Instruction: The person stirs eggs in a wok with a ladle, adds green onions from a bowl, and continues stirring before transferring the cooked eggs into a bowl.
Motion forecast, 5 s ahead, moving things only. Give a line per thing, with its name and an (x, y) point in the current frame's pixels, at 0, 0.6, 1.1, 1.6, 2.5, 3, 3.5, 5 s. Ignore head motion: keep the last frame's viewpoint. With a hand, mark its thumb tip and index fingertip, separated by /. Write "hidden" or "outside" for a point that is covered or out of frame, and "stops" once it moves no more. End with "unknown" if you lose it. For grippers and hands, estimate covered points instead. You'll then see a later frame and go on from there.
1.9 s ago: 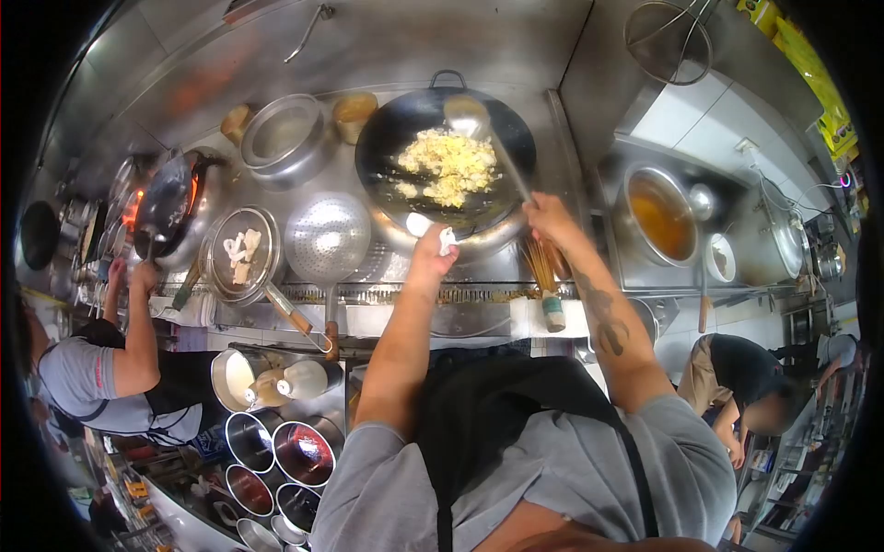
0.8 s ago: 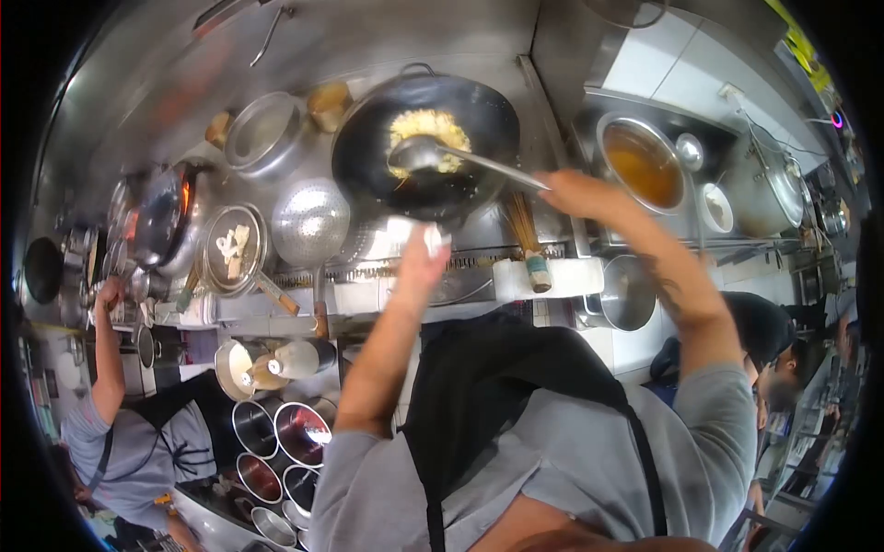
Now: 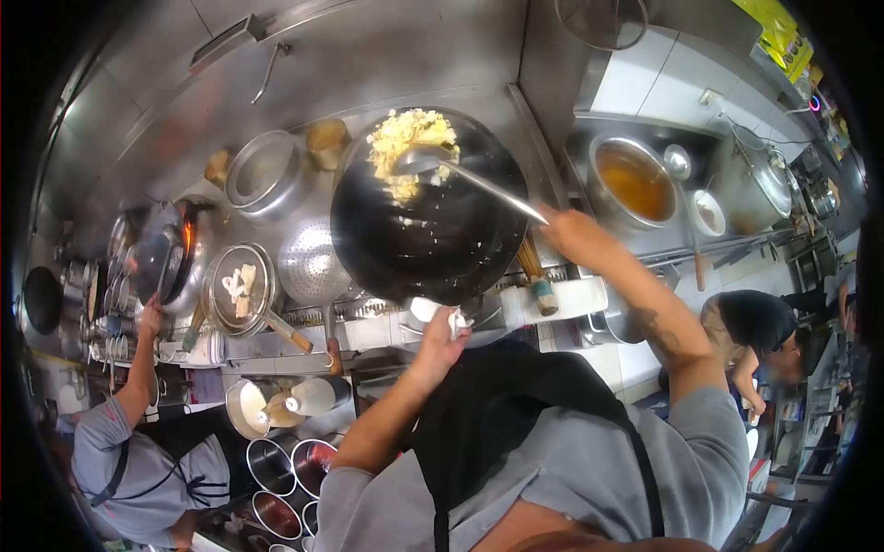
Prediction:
black wok: (430, 207) (415, 172) stops
metal ladle with wooden handle: (486, 185) (475, 128) (430, 83) (425, 90) (459, 121) (473, 94) (439, 97) (420, 118)
small white cloth: (439, 315) (406, 254) (379, 322) (383, 323) (383, 323) (383, 323) (385, 322) (415, 245)
left hand: (449, 299)/(455, 298) (405, 239)/(413, 241) (399, 321)/(364, 319) (425, 358)/(407, 352) (544, 354)/(533, 338) (486, 370)/(472, 360) (403, 345)/(374, 331) (415, 226)/(419, 228)
right hand: (545, 227)/(540, 206) (529, 99)/(530, 92) (420, 4)/(431, 16) (405, 32)/(420, 38) (441, 66)/(452, 69) (479, 38)/(482, 51) (427, 39)/(433, 49) (386, 86)/(403, 92)

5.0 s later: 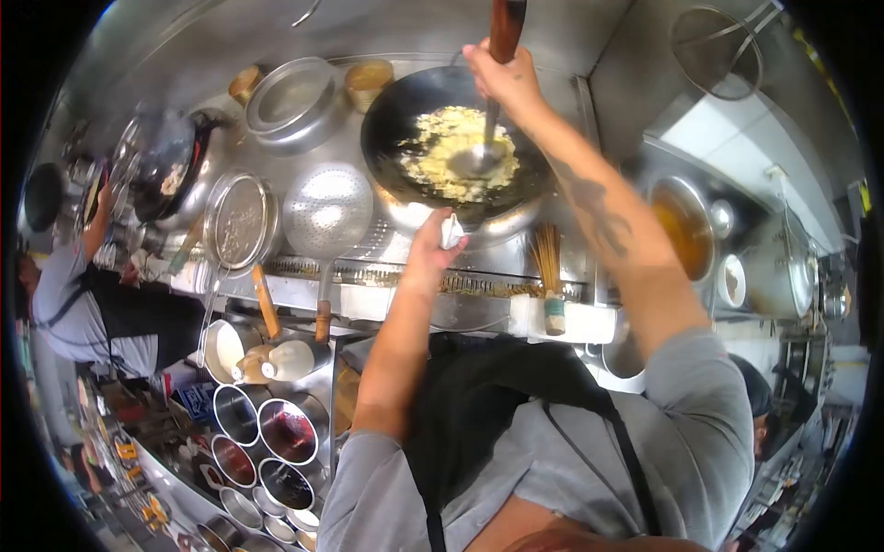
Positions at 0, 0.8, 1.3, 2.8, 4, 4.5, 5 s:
black wok: (454, 144) (463, 187) (455, 161) (453, 141) (464, 183) (465, 153) (458, 142)
metal ladle with wooden handle: (493, 99) (488, 83) (480, 105) (464, 70) (517, 96) (533, 57) (476, 86)
small white cloth: (438, 224) (445, 304) (441, 255) (443, 221) (448, 264) (437, 234) (439, 215)
left hand: (445, 208)/(449, 212) (454, 287)/(461, 286) (461, 267)/(463, 259) (449, 211)/(451, 213) (458, 244)/(467, 243) (445, 233)/(452, 237) (449, 213)/(450, 214)
right hand: (463, 48)/(482, 62) outside/(498, 8) (480, 18)/(484, 33) (459, 22)/(472, 35) outside outside (464, 29)/(474, 42)

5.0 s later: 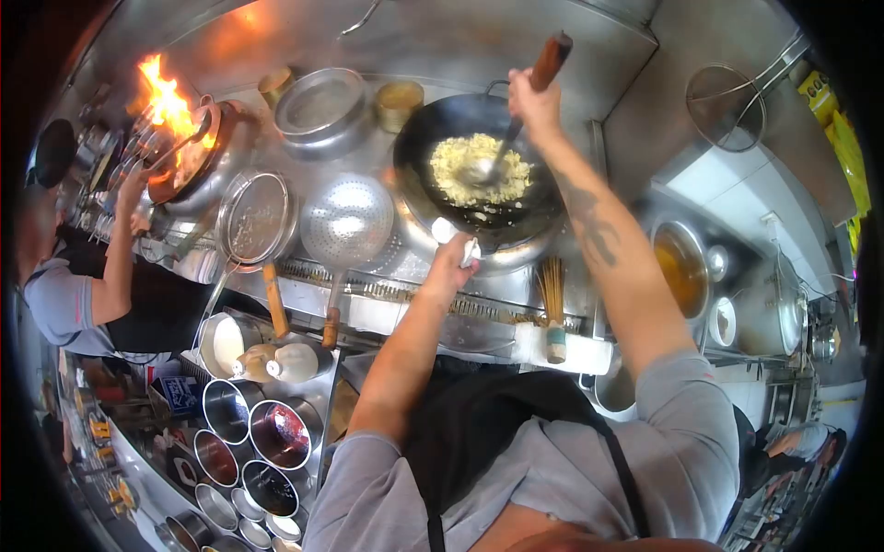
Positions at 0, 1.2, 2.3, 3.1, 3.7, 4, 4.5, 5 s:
black wok: (481, 171) (482, 178) (491, 208) (479, 166) (479, 169) (480, 171) (491, 201) (491, 194)
metal ladle with wooden handle: (518, 121) (516, 128) (593, 100) (529, 102) (505, 112) (524, 142) (547, 131) (539, 151)
small white cloth: (456, 239) (463, 249) (464, 311) (457, 240) (458, 240) (458, 240) (465, 300) (466, 265)
left hand: (470, 236)/(470, 238) (477, 249)/(477, 249) (478, 303)/(482, 297) (470, 235)/(471, 238) (472, 236)/(471, 239) (472, 236)/(474, 237) (475, 296)/(478, 297) (475, 266)/(483, 265)
right hand: (515, 68)/(522, 81) (504, 73)/(511, 88) (622, 27)/(621, 45) (525, 52)/(529, 66) (502, 72)/(509, 87) (503, 82)/(513, 98) (565, 55)/(565, 71) (551, 62)/(555, 76)

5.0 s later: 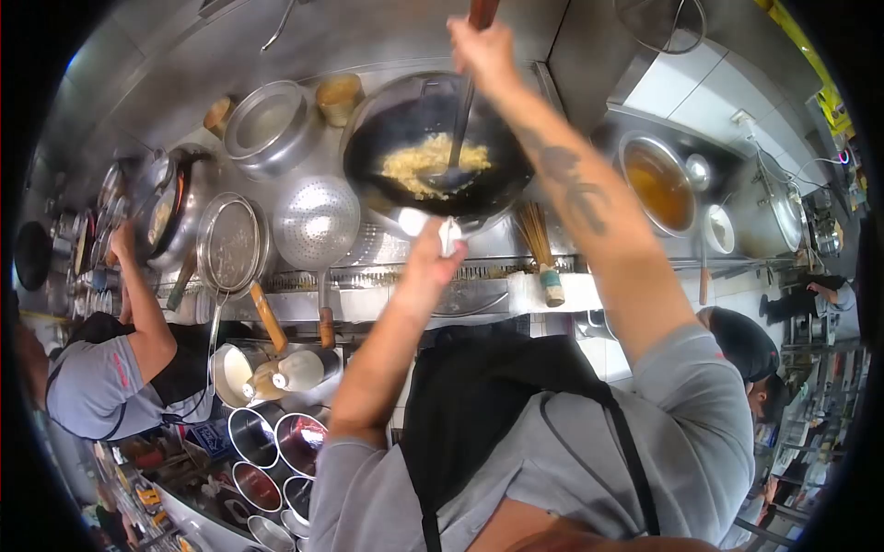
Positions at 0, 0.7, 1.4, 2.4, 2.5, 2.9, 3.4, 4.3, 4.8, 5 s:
black wok: (438, 155) (425, 133) (422, 133) (427, 133) (428, 134) (445, 147) (443, 163) (434, 136) stops
metal ladle with wooden handle: (466, 97) (453, 50) (436, 63) (442, 73) (456, 82) (472, 86) (481, 61) (451, 60) (462, 45) (468, 49)
small white cloth: (432, 229) (424, 210) (425, 210) (425, 210) (424, 210) (438, 229) (444, 247) (421, 267) (403, 442) (416, 461)
left hand: (442, 228)/(450, 225) (434, 204)/(436, 205) (435, 203)/(436, 203) (436, 204)/(436, 204) (435, 203)/(436, 203) (449, 230)/(456, 227) (452, 227)/(463, 222) (418, 259)/(420, 256) (408, 427)/(414, 430) (417, 438)/(424, 441)
right hand: (451, 10)/(460, 22) outside/(462, 8) (448, 1)/(454, 17) (418, 19)/(437, 30) (434, 21)/(450, 33) outside/(479, 8) outside (447, 1)/(457, 9) outside outside/(461, 2)

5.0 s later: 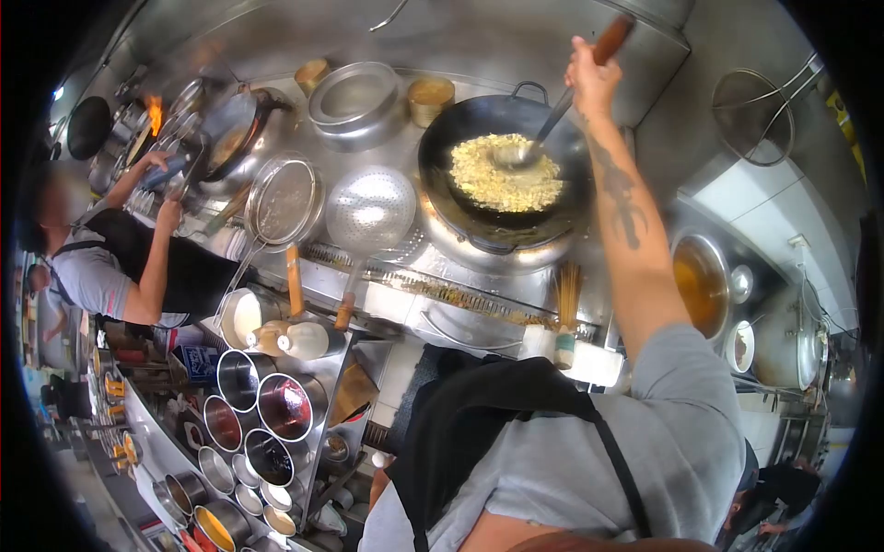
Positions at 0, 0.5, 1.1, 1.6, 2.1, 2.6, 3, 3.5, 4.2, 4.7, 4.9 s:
black wok: (506, 171) (506, 171) (506, 171) (510, 177) (500, 203) (499, 195) (506, 173) (502, 163) (504, 168) (513, 193) (512, 221)
metal ladle with wooden handle: (564, 102) (531, 121) (540, 139) (566, 164) (542, 127) (534, 142) (582, 84) (521, 113) (521, 125) (561, 145) (575, 110)
small white cloth: (378, 460) (369, 414) (475, 259) (474, 240) (467, 300) (469, 255) (470, 240) (474, 236) (476, 237) (478, 265) (468, 334)
left hand: (388, 439)/(394, 445) (380, 412)/(391, 416) (452, 231)/(478, 247) (485, 235)/(490, 238) (481, 294)/(483, 293) (478, 259)/(484, 259) (483, 237)/(487, 238) (487, 236)/(488, 238) (488, 235)/(490, 236) (492, 284)/(499, 284) (488, 321)/(494, 316)
right hand: (566, 45)/(571, 53) (523, 63)/(535, 79) (526, 91)/(533, 108) (570, 109)/(580, 123) (556, 46)/(557, 57) (553, 45)/(556, 61) outside/(627, 1) (509, 61)/(519, 71) (495, 67)/(511, 76) (587, 64)/(590, 75) (595, 28)/(593, 45)

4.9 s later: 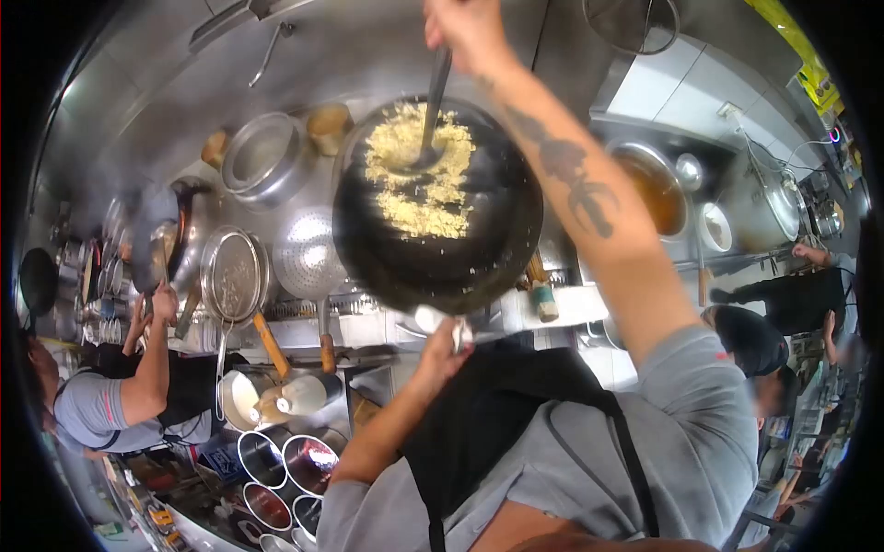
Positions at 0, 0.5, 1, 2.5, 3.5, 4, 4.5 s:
black wok: (438, 204) (425, 193) (405, 159) (406, 171) (411, 190) (402, 163) (397, 161)
metal ladle with wooden handle: (441, 76) (445, 108) (432, 100) (413, 121) (434, 114) (419, 106) (411, 94)
small white cloth: (443, 326) (432, 295) (416, 233) (422, 240) (428, 282) (417, 234) (417, 235)
left hand: (456, 306)/(460, 298) (442, 287)/(448, 288) (426, 226)/(427, 227) (433, 235)/(435, 233) (441, 287)/(444, 283) (426, 224)/(429, 225) (427, 226)/(427, 227)
right hand: outside/(433, 11) (431, 38)/(438, 53) (417, 41)/(433, 51) (372, 79)/(388, 84) (424, 36)/(429, 48) (412, 41)/(422, 50) (387, 50)/(398, 58)

